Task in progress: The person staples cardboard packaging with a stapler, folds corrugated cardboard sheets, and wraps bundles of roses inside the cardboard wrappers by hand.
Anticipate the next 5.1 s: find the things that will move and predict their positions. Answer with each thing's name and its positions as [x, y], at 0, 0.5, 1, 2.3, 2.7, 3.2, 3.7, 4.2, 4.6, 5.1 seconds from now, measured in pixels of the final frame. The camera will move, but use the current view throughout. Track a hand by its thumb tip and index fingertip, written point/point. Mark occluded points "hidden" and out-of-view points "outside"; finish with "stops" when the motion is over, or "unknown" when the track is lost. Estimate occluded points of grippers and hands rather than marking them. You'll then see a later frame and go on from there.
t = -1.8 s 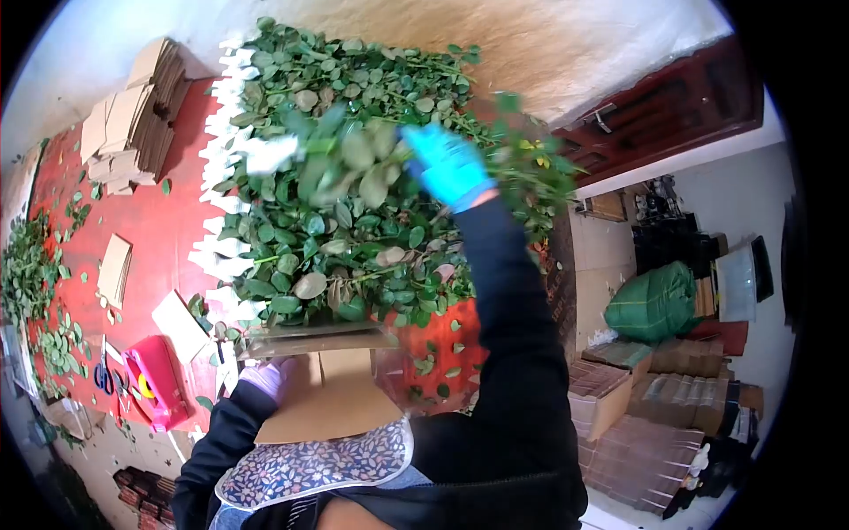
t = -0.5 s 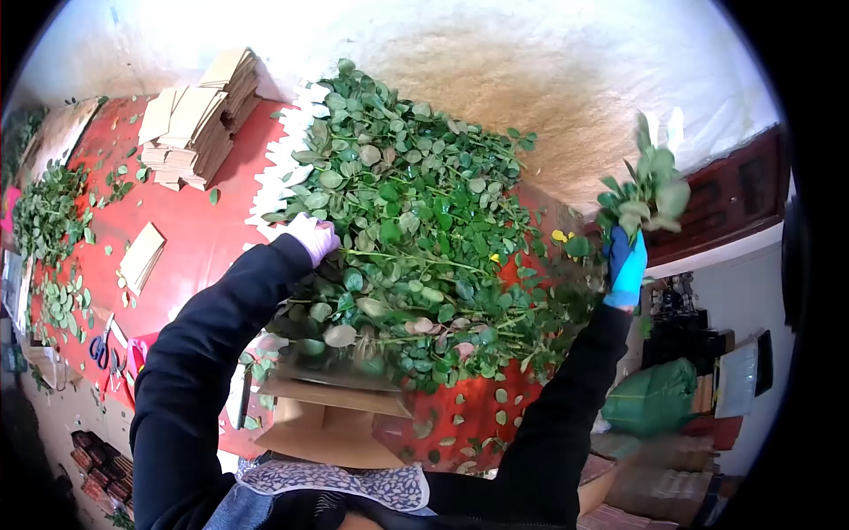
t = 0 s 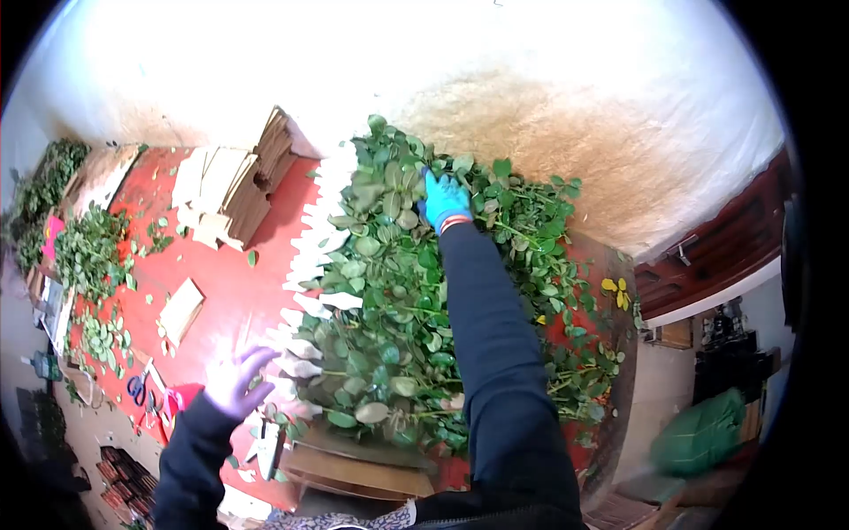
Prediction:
bunch of leafy roses: [405, 189] [498, 133] [406, 206] [393, 464] [397, 465] [389, 467] [374, 469] [387, 465] [387, 474] [389, 488]
left hand: [273, 385]/[278, 354] [246, 406]/[247, 384] [253, 409]/[258, 386] [290, 454]/[306, 452] [325, 475]/[332, 450] [321, 472]/[336, 467] [322, 469]/[333, 461] [327, 470]/[340, 464] [332, 462]/[344, 450] [328, 465]/[340, 458]
right hand: [425, 201]/[428, 169] [526, 178]/[533, 164] [440, 218]/[436, 209] [423, 487]/[424, 476] [448, 469]/[442, 447] [426, 477]/[426, 454] [407, 470]/[402, 458] [434, 468]/[425, 455] [432, 472]/[421, 461] [479, 447]/[488, 435]

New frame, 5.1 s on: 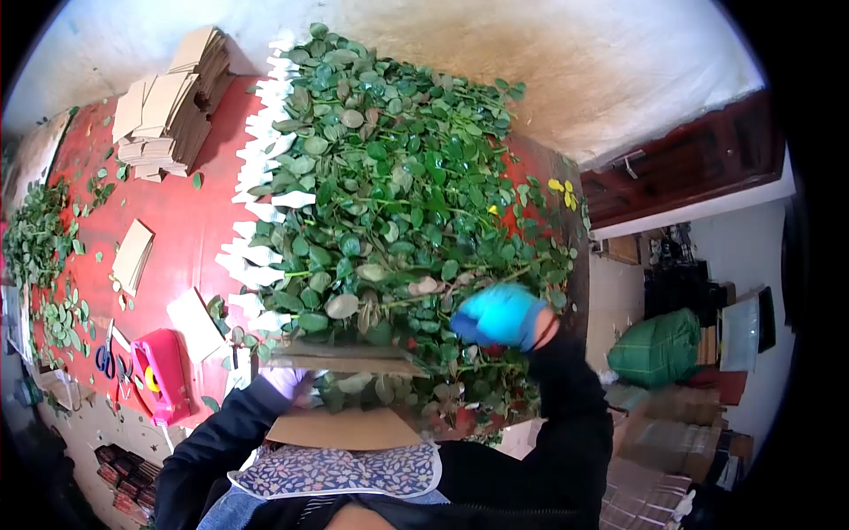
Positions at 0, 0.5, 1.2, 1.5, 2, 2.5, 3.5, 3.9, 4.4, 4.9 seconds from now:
bunch of leafy roses: [371, 392] hidden hidden hidden [368, 393] [357, 361] [343, 391] stops
single long-stemmed rose: hidden hidden hidden [366, 96] [367, 61] [373, 423] [354, 357] stops
white mesh bud sleeve: hidden hidden hidden hidden [259, 40] [288, 452] [310, 354] [271, 355] hidden hidden
left hand: [307, 379]/[317, 368] [293, 374]/[304, 359] [300, 371]/[312, 356] [301, 369]/[313, 354] [303, 370]/[316, 355] [304, 371]/[317, 356] [301, 353]/[309, 355] [255, 348]/[262, 342] [289, 348]/[289, 349] [284, 359]/[282, 359]
right hand: [456, 326]/[462, 314] [372, 80]/[380, 58] [385, 191]/[378, 175] [368, 99]/[373, 86] [417, 89]/[414, 77] [451, 400]/[437, 386] [350, 362]/[345, 343] [358, 359]/[351, 345] stops

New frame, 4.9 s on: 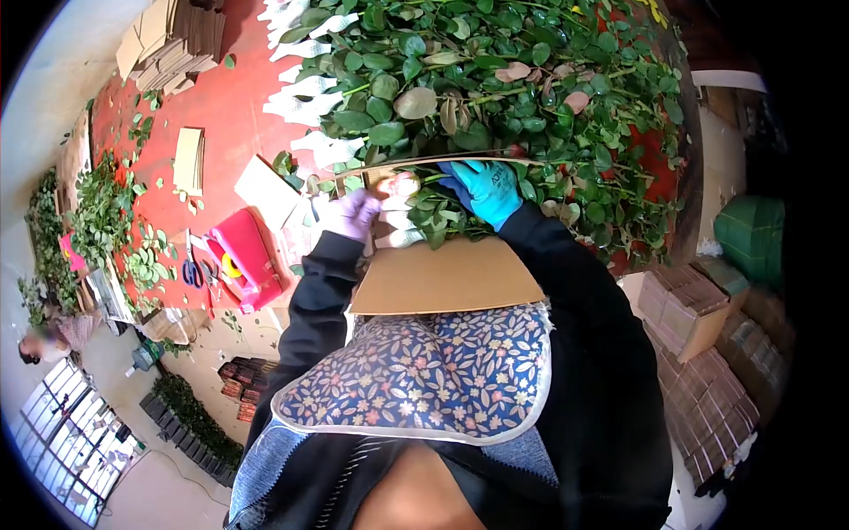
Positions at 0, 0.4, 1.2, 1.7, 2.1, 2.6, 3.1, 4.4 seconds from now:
bunch of leafy roses: [440, 225] [440, 225] [440, 225] [434, 227] [418, 227] [429, 224] [429, 222] [436, 210]
white mesh bud sleeve: [395, 219] [395, 219] [399, 224] [396, 221] [396, 220] [391, 220] [320, 283] hidden
white mesh bud sleeve: [398, 238] [398, 238] [398, 238] [398, 238] [398, 238] [398, 238] [398, 238] [327, 282]
left hand: [367, 202]/[365, 203] [370, 201]/[368, 202] [388, 213]/[383, 216] [368, 213]/[369, 221] [385, 226]/[374, 221] [372, 222]/[366, 223] [304, 279]/[300, 281] [312, 297]/[307, 295]
right hand: [451, 181]/[444, 164] [451, 181]/[445, 163] [451, 185]/[448, 166] [451, 215]/[453, 212] [423, 233]/[431, 218] [441, 219]/[445, 218] [440, 217]/[445, 215] [437, 239]/[444, 235]

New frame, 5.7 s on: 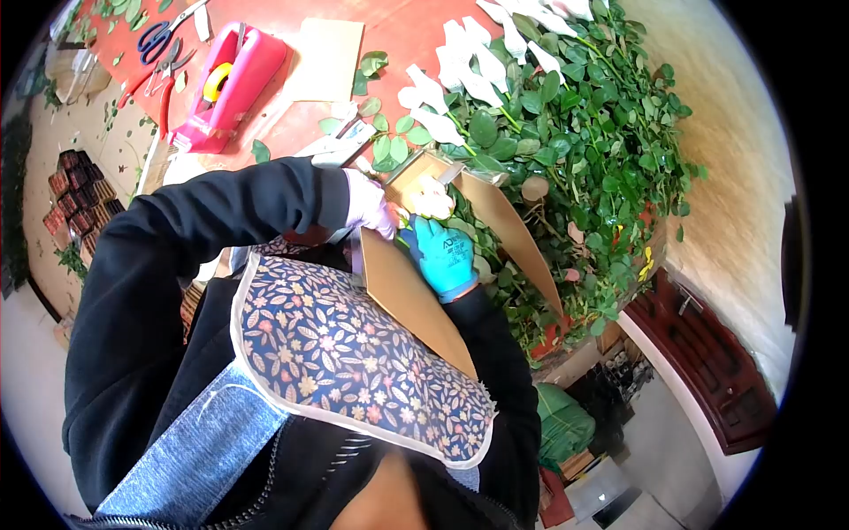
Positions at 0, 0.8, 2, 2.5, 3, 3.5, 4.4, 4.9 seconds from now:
bunch of leafy roses: [431, 238] [421, 239] [429, 256] [427, 261] [428, 259] [432, 256] [420, 236] [422, 234]
single long-stemmed rose: [467, 232] [461, 231] [467, 228] [449, 231] [456, 236] [463, 227] hidden hidden
left hand: [374, 228]/[386, 231] [397, 218]/[392, 218] [386, 224]/[413, 222] [386, 221]/[415, 220] [401, 230]/[426, 218] [397, 220]/[428, 215] [391, 206]/[433, 193] [391, 209]/[426, 186]
right hand: [409, 234]/[419, 228] [426, 231]/[432, 229] [447, 226]/[454, 202] [439, 217]/[439, 193] [445, 215]/[447, 197] [447, 254]/[451, 245] [446, 199]/[450, 195] [438, 212]/[447, 187]

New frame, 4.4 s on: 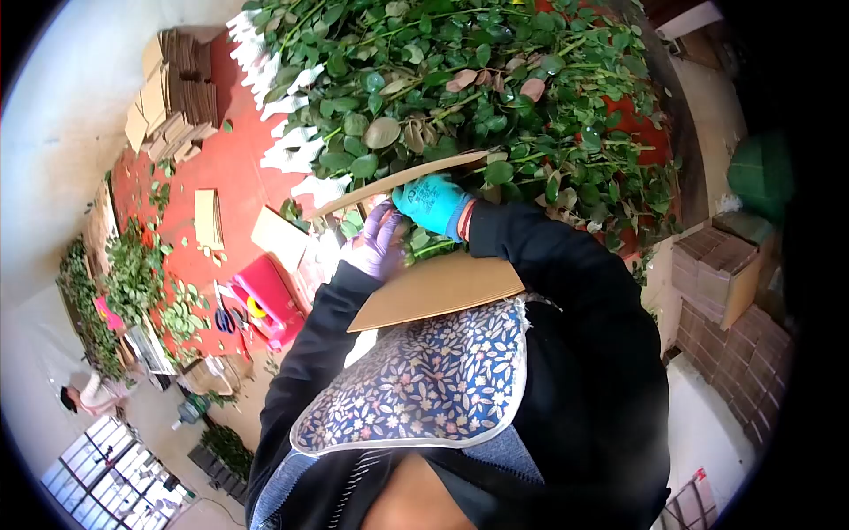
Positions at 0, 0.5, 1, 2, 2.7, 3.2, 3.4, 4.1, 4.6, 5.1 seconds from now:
bunch of leafy roses: [427, 241] [431, 236] [452, 214] [432, 166] [432, 166] [432, 166] [432, 166] [432, 166] hidden hidden
long corrugated cardboard sheet: hidden hidden hidden [644, 226] [622, 293] [737, 181] [718, 132] [608, 218] [727, 432] [330, 62]
left hand: [394, 249]/[395, 213] [401, 249]/[397, 209] [400, 246]/[398, 206] [327, 336]/[306, 315] [435, 346]/[432, 340] [619, 269]/[640, 236] [618, 299]/[635, 227] [524, 489]/outside [418, 476]/[429, 425] [336, 258]/[362, 240]
right hand: [411, 199]/[411, 192] [421, 212]/[402, 193] [545, 216]/[522, 203] [644, 241]/[647, 225] [612, 350]/[611, 351] [696, 239]/[702, 225] [684, 217]/[690, 192] [779, 223]/[777, 204] unknown

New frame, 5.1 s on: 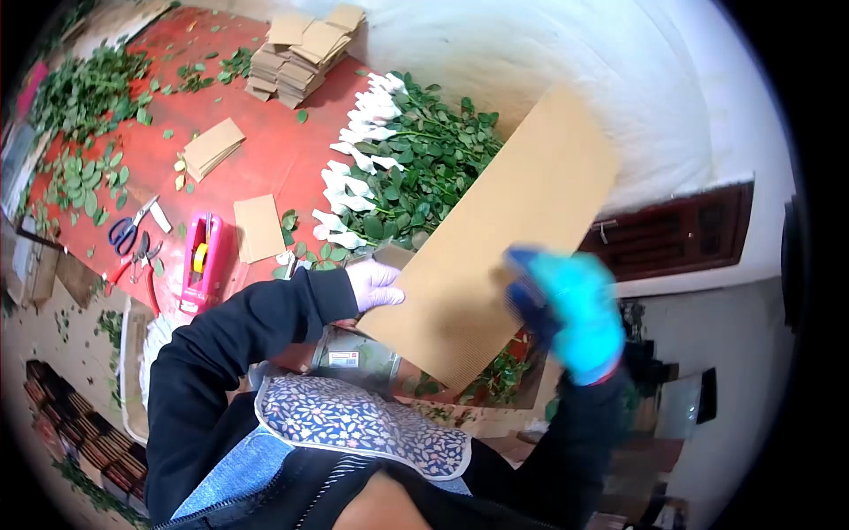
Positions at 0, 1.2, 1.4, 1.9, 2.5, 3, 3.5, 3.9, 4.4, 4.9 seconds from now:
long corrugated cardboard sheet: [497, 238] [411, 258] stops
small cardboard rectangle: [259, 227] [259, 227] [259, 227] [259, 227] [250, 209] [373, 304] [364, 306] [363, 308] [357, 302] [367, 304]
left hand: [403, 297]/[409, 297] [340, 326]/[325, 297] [339, 330]/[325, 304] [320, 290]/[301, 270] [245, 213]/[224, 179] [363, 303]/[369, 292] [356, 302]/[353, 293] [356, 303]/[349, 295] [352, 309]/[334, 300] [346, 316]/[348, 295]
right hand: [530, 281]/[525, 257] [385, 320]/[386, 286] [386, 319]/[384, 287] [374, 324]/[373, 290] [375, 325]/[373, 291] [379, 324]/[373, 302] [382, 317]/[386, 301] [371, 323]/[370, 291] stops

